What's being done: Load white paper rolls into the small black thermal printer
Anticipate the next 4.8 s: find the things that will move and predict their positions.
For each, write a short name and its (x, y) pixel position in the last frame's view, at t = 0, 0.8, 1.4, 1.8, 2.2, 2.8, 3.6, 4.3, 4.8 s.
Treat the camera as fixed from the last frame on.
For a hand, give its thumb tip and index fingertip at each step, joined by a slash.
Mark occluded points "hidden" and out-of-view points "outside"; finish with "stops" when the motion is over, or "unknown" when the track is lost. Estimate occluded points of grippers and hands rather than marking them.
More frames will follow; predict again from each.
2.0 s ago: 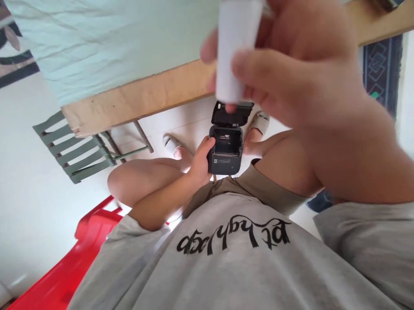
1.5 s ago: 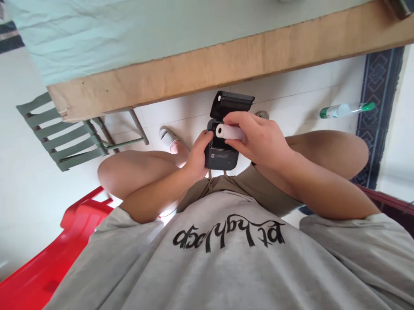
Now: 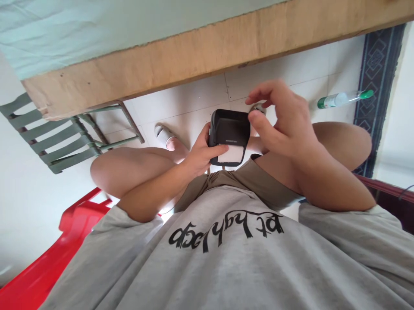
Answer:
small black thermal printer: (229, 138) (222, 134) (220, 134) (222, 138) (223, 143) (219, 145) (227, 143) (230, 140) (233, 139)
white paper roll: (230, 153) (223, 151) (222, 149) (220, 154) (226, 136) (223, 144) (221, 99) outside outside
left hand: (234, 145)/(221, 128) (201, 115)/(213, 126) (198, 111)/(210, 126) (206, 118)/(214, 129) (209, 125)/(214, 131) (215, 127)/(214, 136) (217, 126)/(225, 136) unknown
right hand: (245, 117)/(243, 103) (221, 138)/(223, 106) (225, 146)/(217, 106) (225, 148)/(217, 111) (241, 115)/(228, 113) (231, 136)/(226, 135) unknown

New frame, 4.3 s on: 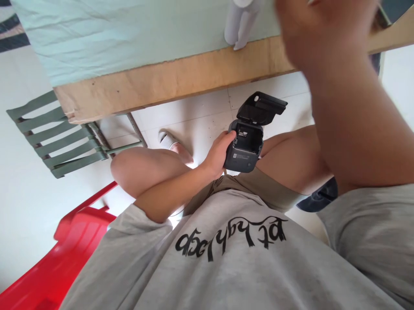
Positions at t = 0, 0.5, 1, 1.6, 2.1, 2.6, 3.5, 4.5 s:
white paper roll: hidden hidden (314, 105) (247, 127) (239, 136) (243, 145) (234, 158) (238, 149)

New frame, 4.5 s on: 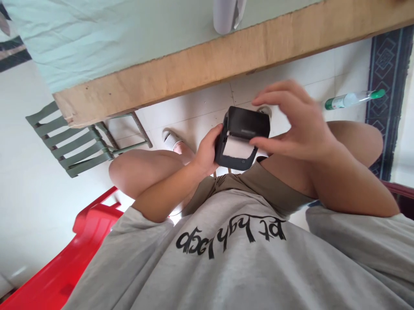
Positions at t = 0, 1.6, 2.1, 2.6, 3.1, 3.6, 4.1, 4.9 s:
small black thermal printer: (239, 140) (231, 141) (228, 140) (226, 139) (228, 138) (228, 138) (228, 139) (234, 138)
white paper roll: (226, 11) (226, 11) (242, 22) (260, 34) (232, 119) (231, 119) (229, 124) (237, 138)
white paper roll: (238, 148) hidden hidden hidden outside outside outside hidden
left hand: (225, 121)/(232, 131) (223, 124)/(225, 133) (217, 126)/(219, 136) (218, 124)/(224, 133) (216, 120)/(223, 130) (217, 119)/(222, 128) (218, 121)/(225, 128) (237, 139)/(227, 132)

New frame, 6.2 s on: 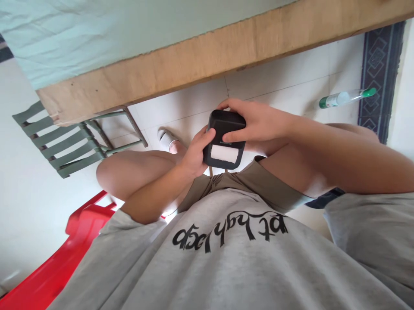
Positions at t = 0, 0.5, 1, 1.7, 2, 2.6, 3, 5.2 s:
white paper roll: (224, 153) (229, 150) (228, 150) (224, 152) (229, 133) (225, 137) (233, 134) (211, 7)
left hand: (215, 122)/(221, 130) (210, 116)/(220, 127) (212, 119)/(218, 127) (213, 118)/(222, 128) (221, 122)/(219, 132) (217, 123)/(214, 132) stops
right hand: (220, 140)/(213, 114) (226, 138)/(212, 109) (225, 147)/(210, 109) (225, 149)/(209, 109) (237, 113)/(226, 94) (232, 130)/(229, 129) (240, 138)/(230, 125) (275, 5)/(245, 30)

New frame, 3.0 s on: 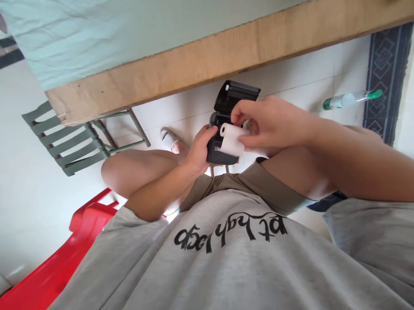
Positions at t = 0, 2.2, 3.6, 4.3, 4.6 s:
white paper roll: (234, 135) (213, 14) stops
white paper roll: hidden (298, 29) (226, 125) (223, 133) (229, 137)
left hand: (219, 123)/(216, 133) (215, 125)/(214, 133) (216, 121)/(215, 129) (219, 124)/(216, 132) (233, 140)/(221, 132)
right hand: (242, 139)/(232, 127) (277, 10)/(247, 34) (229, 130)/(208, 113) (227, 134)/(217, 130) (236, 133)/(237, 135)

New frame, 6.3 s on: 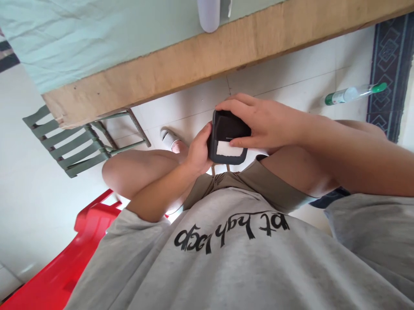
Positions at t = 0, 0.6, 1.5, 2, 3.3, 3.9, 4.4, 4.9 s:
small black thermal printer: (229, 136) (226, 142) (228, 142) (225, 139) (219, 139) (215, 139) (214, 145) (214, 141)
white paper roll: (209, 11) (209, 11) (209, 11) (209, 11) (209, 11) (209, 8) (215, 106) (218, 136)
white paper roll: (229, 149) (227, 153) (230, 146) (228, 139) hidden hidden hidden hidden
left hand: (213, 116)/(223, 126) (217, 122)/(219, 130) (222, 124)/(224, 132) (220, 126)/(218, 131) (213, 126)/(219, 134) (206, 130)/(207, 135) (204, 129)/(206, 133) (207, 126)/(210, 133)
right hand: (230, 143)/(214, 112) (229, 150)/(211, 120) (233, 136)/(216, 119) (233, 124)/(235, 129) unknown

